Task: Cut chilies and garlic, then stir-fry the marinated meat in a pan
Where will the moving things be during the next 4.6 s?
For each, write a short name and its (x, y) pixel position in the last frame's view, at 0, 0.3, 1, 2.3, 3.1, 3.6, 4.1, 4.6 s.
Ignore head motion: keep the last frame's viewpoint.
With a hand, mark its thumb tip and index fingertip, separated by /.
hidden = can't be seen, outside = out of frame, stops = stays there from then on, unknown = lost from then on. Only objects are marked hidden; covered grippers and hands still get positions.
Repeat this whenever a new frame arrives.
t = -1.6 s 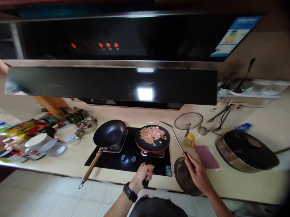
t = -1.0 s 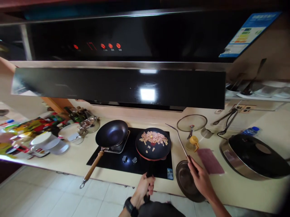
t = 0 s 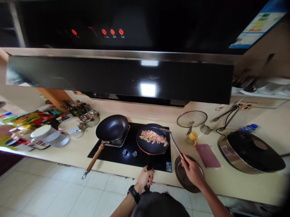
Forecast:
metal spatula: (175, 143) (163, 146) (158, 145) (161, 144) (170, 149) (167, 154) (164, 151) (168, 149)
right hand: (181, 158)/(180, 153) (171, 159)/(169, 153) (167, 158)/(166, 151) (168, 154)/(167, 148) (176, 164)/(175, 158) (173, 168)/(173, 160) (172, 164)/(170, 156) (175, 162)/(173, 155)

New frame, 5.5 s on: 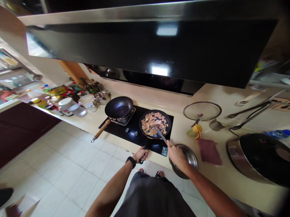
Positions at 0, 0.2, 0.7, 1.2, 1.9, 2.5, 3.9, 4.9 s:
red-rimmed black frying pan with meat: (155, 125) (154, 125) (150, 125) (148, 130) (151, 128) stops
metal spatula: (162, 136) (160, 132) (163, 138) (169, 139) (181, 132) (170, 139) (161, 135) (161, 137)
left hand: (149, 152)/(147, 150) (149, 152)/(147, 150) (149, 147)/(145, 145) (144, 152)/(139, 150) (144, 159)/(141, 157) (148, 156)/(146, 153) (149, 159)/(146, 157) (149, 158)/(146, 157)
right hand: (169, 146)/(167, 138) (168, 146)/(167, 139) (163, 152)/(164, 146) (167, 158)/(170, 148) (180, 159)/(182, 150) (172, 156)/(172, 148) (164, 148)/(166, 143) (165, 150)/(166, 143)

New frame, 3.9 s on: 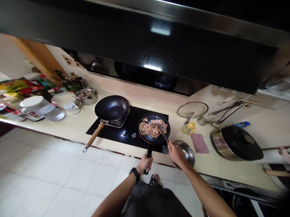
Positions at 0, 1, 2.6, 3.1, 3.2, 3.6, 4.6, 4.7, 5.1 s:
metal spatula: (164, 135) (164, 137) hidden hidden (183, 132) (176, 132) (161, 132) (158, 132) (159, 137)
left hand: (155, 160)/(150, 158) (155, 159)/(151, 159) (156, 154)/(151, 152) (154, 157)/(149, 157) (153, 161)/(149, 159) (154, 160)/(150, 158) stops

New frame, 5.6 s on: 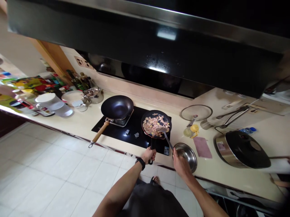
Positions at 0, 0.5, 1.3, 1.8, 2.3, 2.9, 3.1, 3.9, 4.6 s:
metal spatula: (167, 139) (166, 133) (172, 135) (174, 138) (170, 137) (168, 135) (163, 142) (157, 136) (176, 134)
left hand: (158, 151)/(154, 150) (157, 152)/(154, 151) (138, 136)/(138, 134) (137, 134)/(137, 135) (154, 145)/(156, 152) (154, 144)/(155, 151) (154, 145)/(155, 150) (154, 144)/(155, 150) (160, 143)/(154, 143)
right hand: (173, 155)/(173, 147) (171, 147)/(171, 140) (175, 152)/(175, 147) (177, 154)/(177, 148) (173, 150)/(174, 145) (172, 150)/(172, 144) (170, 156)/(169, 149) (164, 150)/(164, 143) (179, 150)/(177, 144)

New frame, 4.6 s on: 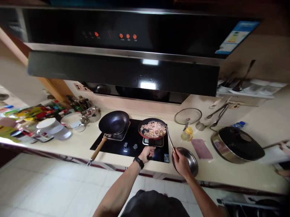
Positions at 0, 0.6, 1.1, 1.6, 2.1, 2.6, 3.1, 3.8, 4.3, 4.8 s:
metal spatula: (170, 138) (173, 132) (179, 129) (180, 132) (182, 132) (162, 139) (159, 136) (159, 139) (155, 140) (158, 141)
left hand: (157, 150)/(152, 151) (156, 151)/(152, 151) (159, 159)/(154, 158) (159, 153)/(154, 153) (158, 161)/(154, 161) (158, 160)/(154, 159) (157, 161)/(154, 161) stops
right hand: (174, 154)/(173, 149) (178, 148)/(176, 142) (184, 149)/(182, 143) (184, 147)/(182, 142) (186, 151)/(184, 146) (169, 151)/(168, 145) (163, 145)/(163, 139) (165, 152)/(164, 145) (162, 152)/(161, 145) (164, 151)/(162, 143)

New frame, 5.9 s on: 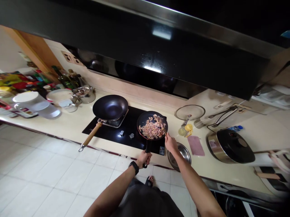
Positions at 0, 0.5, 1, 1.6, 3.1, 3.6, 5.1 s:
metal spatula: (164, 130) (162, 131) (161, 133) (162, 133) (160, 140) (178, 140) (186, 133)
right hand: (167, 138)/(168, 133) (165, 140)/(166, 134) (166, 146)/(166, 140) (167, 145)/(167, 139) (165, 152)/(165, 145) (181, 156)/(179, 148) (188, 152)/(185, 144)

